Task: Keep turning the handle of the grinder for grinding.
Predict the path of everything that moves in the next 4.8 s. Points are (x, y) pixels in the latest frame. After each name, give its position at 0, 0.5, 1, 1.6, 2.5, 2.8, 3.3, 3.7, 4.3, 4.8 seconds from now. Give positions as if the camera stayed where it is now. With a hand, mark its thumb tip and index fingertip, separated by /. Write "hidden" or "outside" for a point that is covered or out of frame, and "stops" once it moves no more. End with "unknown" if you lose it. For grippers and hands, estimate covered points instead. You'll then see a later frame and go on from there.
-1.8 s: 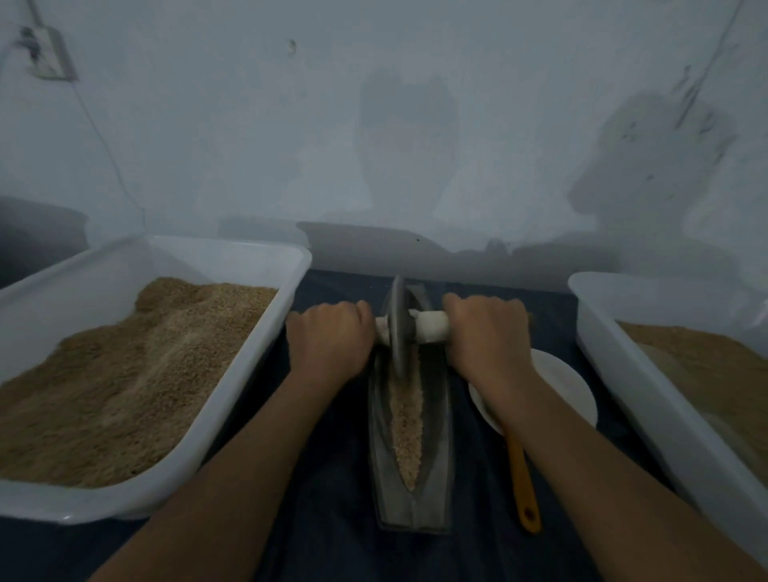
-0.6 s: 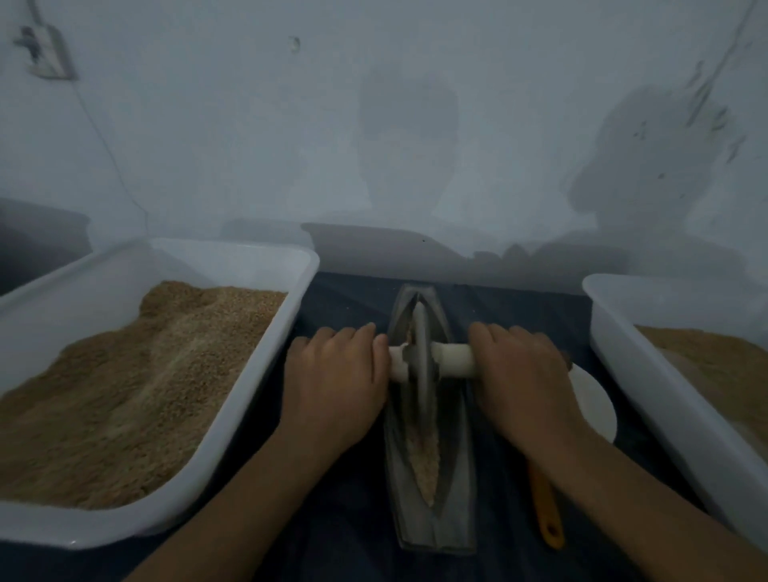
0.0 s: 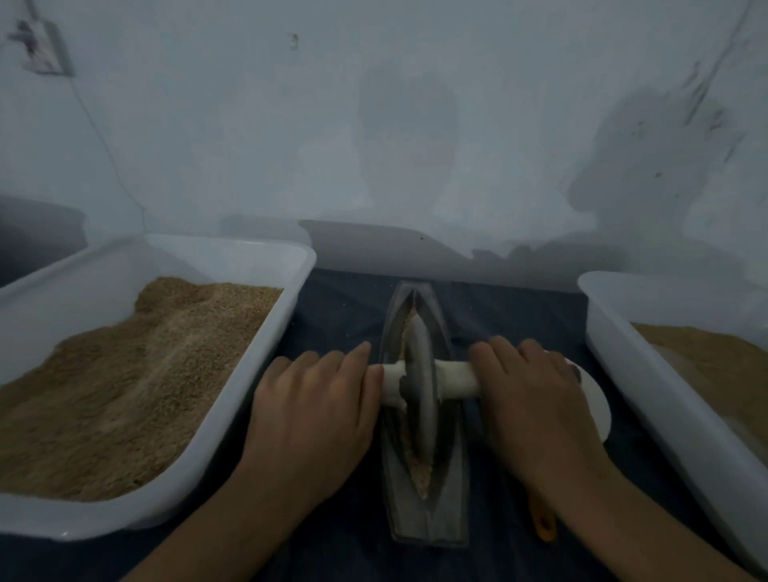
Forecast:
metal grinding wheel with axle handle: (422, 382) (422, 328) (417, 335) (423, 377) (421, 371) (411, 312) (426, 368) (423, 320) (416, 319) (427, 382)
left hand: (370, 366)/(364, 358) (365, 305)/(363, 321) (365, 313)/(362, 330) (370, 349)/(362, 374) (369, 345)/(358, 364) (361, 305)/(359, 314) (373, 336)/(366, 359) (371, 292)/(365, 315) (368, 301)/(363, 316) (378, 356)/(366, 331)
right hand: (487, 402)/(478, 372) (464, 342)/(470, 319) (459, 346)/(466, 324) (486, 401)/(486, 373) (483, 398)/(485, 368) (464, 322)/(466, 311) (470, 375)/(485, 388) (454, 285)/(474, 336) (457, 279)/(472, 325) (479, 354)/(467, 353)

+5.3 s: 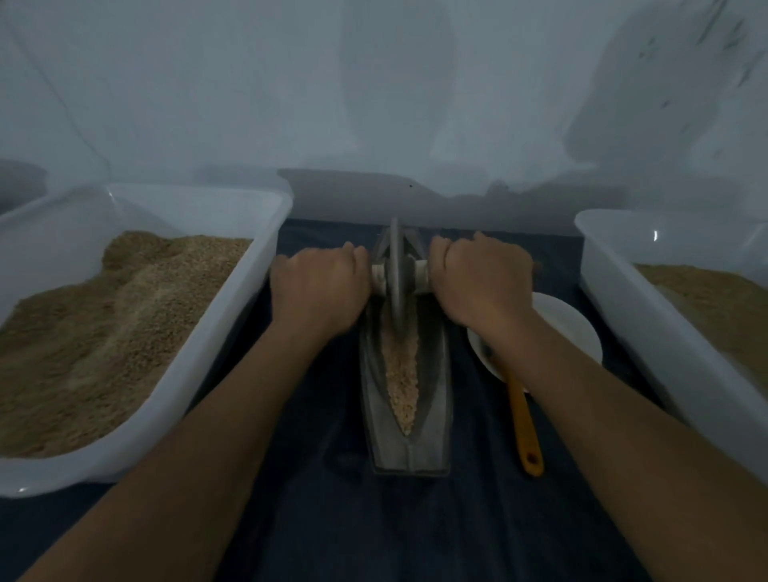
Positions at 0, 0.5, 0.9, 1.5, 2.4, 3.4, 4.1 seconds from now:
metal grinding wheel with axle handle: (396, 276) (403, 294) (400, 304) (397, 258) (402, 257) (397, 283) (404, 267)
left hand: (347, 253)/(342, 276) (353, 270)/(346, 274) (344, 283)/(338, 273) (343, 238)/(340, 266) (348, 235)/(346, 257) (347, 264)/(343, 284) (350, 244)/(350, 263)
right hand: (457, 235)/(461, 278) (460, 258)/(462, 295) (465, 265)/(458, 296) (441, 220)/(456, 261) (446, 222)/(457, 258) (441, 245)/(447, 240) (451, 239)/(456, 276)

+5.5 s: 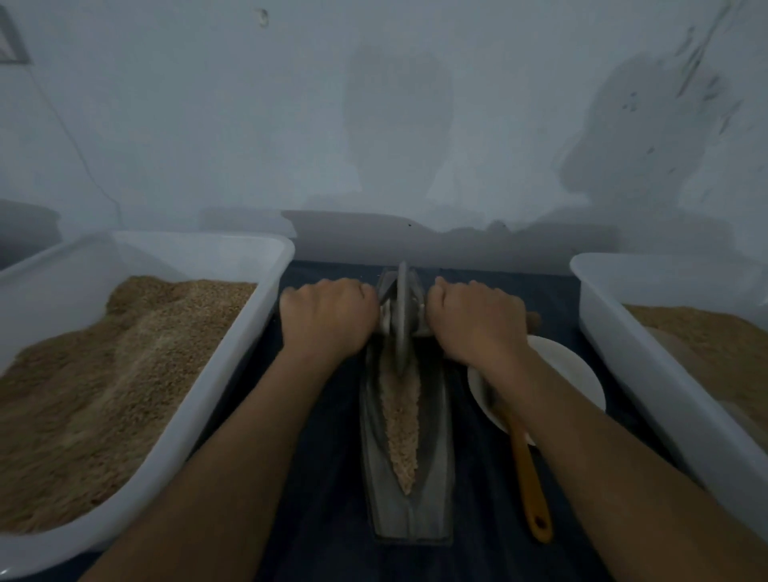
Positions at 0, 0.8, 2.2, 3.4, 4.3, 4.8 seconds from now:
metal grinding wheel with axle handle: (402, 317) (407, 317) (396, 364) (388, 306) (410, 313) (401, 331)
left hand: (351, 296)/(348, 308) (352, 294)/(351, 311) (352, 338)/(343, 328) (346, 294)/(342, 312) (362, 279)/(352, 308) (358, 301)/(355, 316)
right hand: (445, 286)/(448, 310) (449, 293)/(454, 323) (437, 324)/(436, 297) (417, 272)/(437, 302) (439, 287)/(437, 305) (429, 293)/(431, 280)

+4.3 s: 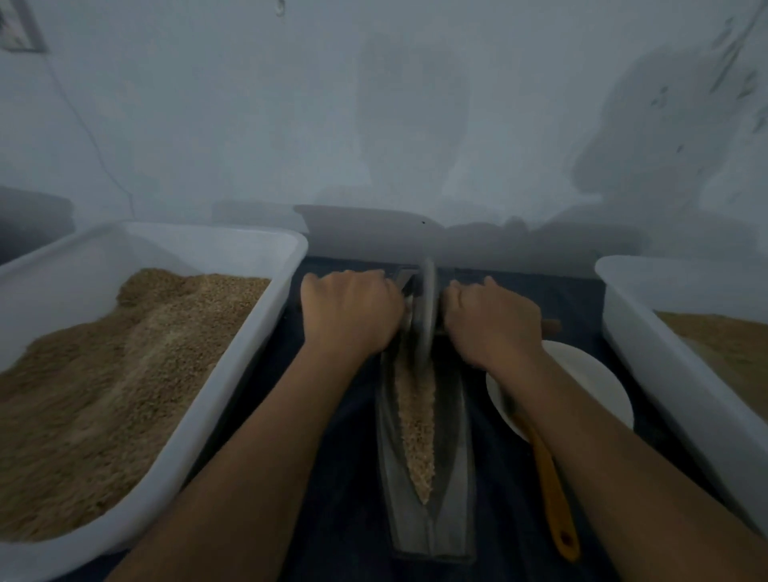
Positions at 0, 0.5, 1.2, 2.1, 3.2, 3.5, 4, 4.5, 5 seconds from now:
metal grinding wheel with axle handle: (426, 314) (417, 333) (416, 372) (423, 329) (420, 350) (415, 387) (413, 334) (419, 325) (420, 365)
left hand: (378, 278)/(367, 308) (373, 301)/(369, 316) (376, 341)/(374, 342) (382, 297)/(378, 293) (377, 325)/(368, 315) (370, 378)/(357, 323) (375, 308)/(370, 300) (376, 302)/(369, 298) (371, 339)/(359, 311)
right hand: (457, 288)/(454, 306) (448, 295)/(449, 280) (453, 334)/(451, 313) (457, 292)/(455, 299) (454, 316)/(455, 302) (455, 366)/(453, 317) (446, 296)/(455, 288) (444, 293)/(453, 268) (449, 336)/(452, 301)

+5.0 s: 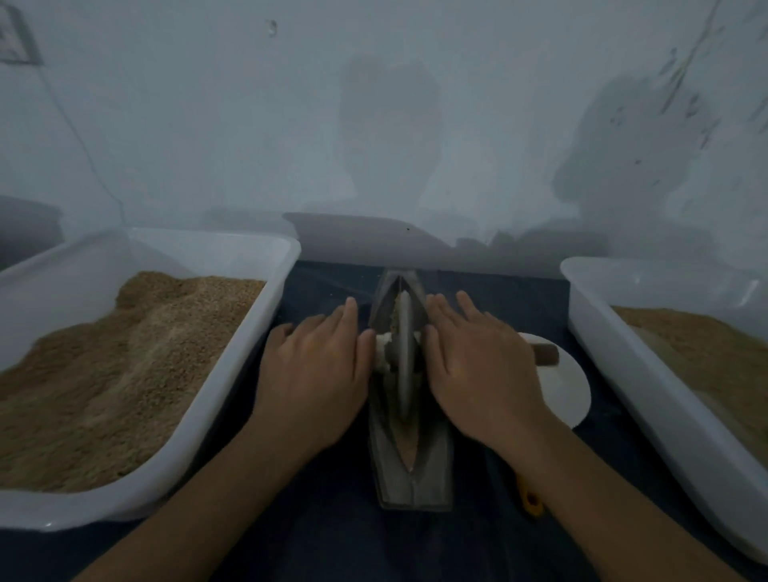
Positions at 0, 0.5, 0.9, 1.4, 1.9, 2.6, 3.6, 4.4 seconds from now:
metal grinding wheel with axle handle: (404, 352) (409, 301) (404, 362) (408, 305) (409, 364) (415, 359) (412, 352) (400, 357)
left hand: (361, 328)/(349, 306) (361, 275)/(354, 307) (357, 350)/(344, 321) (362, 277)/(355, 305) (361, 345)/(352, 321) (368, 338)/(362, 308) (368, 320)/(367, 309) (347, 332)/(353, 355)
right hand: (430, 324)/(433, 296) (434, 280)/(433, 291) (429, 329)/(429, 298) (432, 277)/(435, 283) (430, 335)/(429, 306) (437, 329)/(429, 303) (434, 321)/(432, 300) (426, 318)/(426, 327)

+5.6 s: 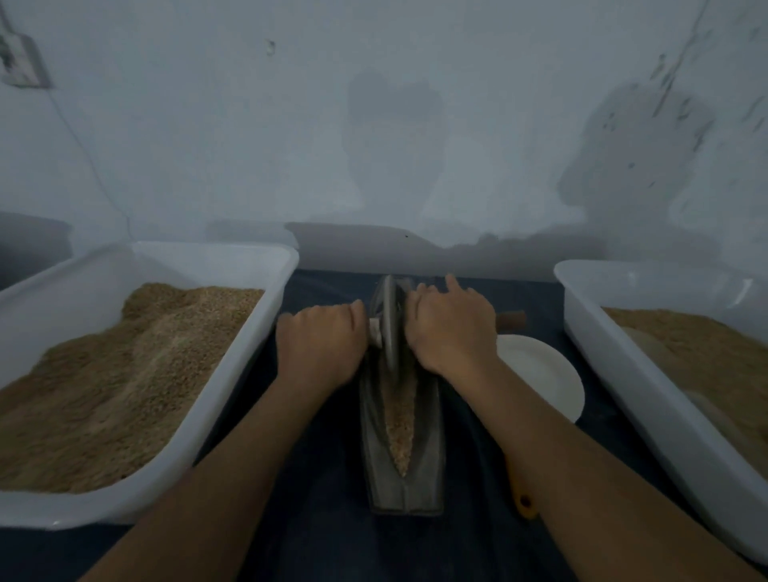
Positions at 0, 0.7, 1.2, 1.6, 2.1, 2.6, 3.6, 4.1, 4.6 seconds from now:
metal grinding wheel with axle handle: (391, 330) (402, 322) (401, 341) (400, 348) (398, 320) (398, 374) (402, 328) (391, 380) (403, 337)
left hand: (350, 320)/(344, 332) (353, 299)/(350, 323) (357, 316)/(353, 335) (358, 325)/(357, 321) (355, 299)/(352, 326) (360, 365)/(346, 328) (359, 303)/(351, 330) (350, 373)/(345, 336) (361, 309)/(354, 333)
right hand: (421, 291)/(428, 299) (431, 298)/(432, 313) (427, 307)/(426, 309) (420, 313)/(420, 306) (421, 296)/(424, 314) (420, 340)/(420, 315) (423, 300)/(425, 324) (410, 347)/(413, 320) (415, 309)/(420, 292)

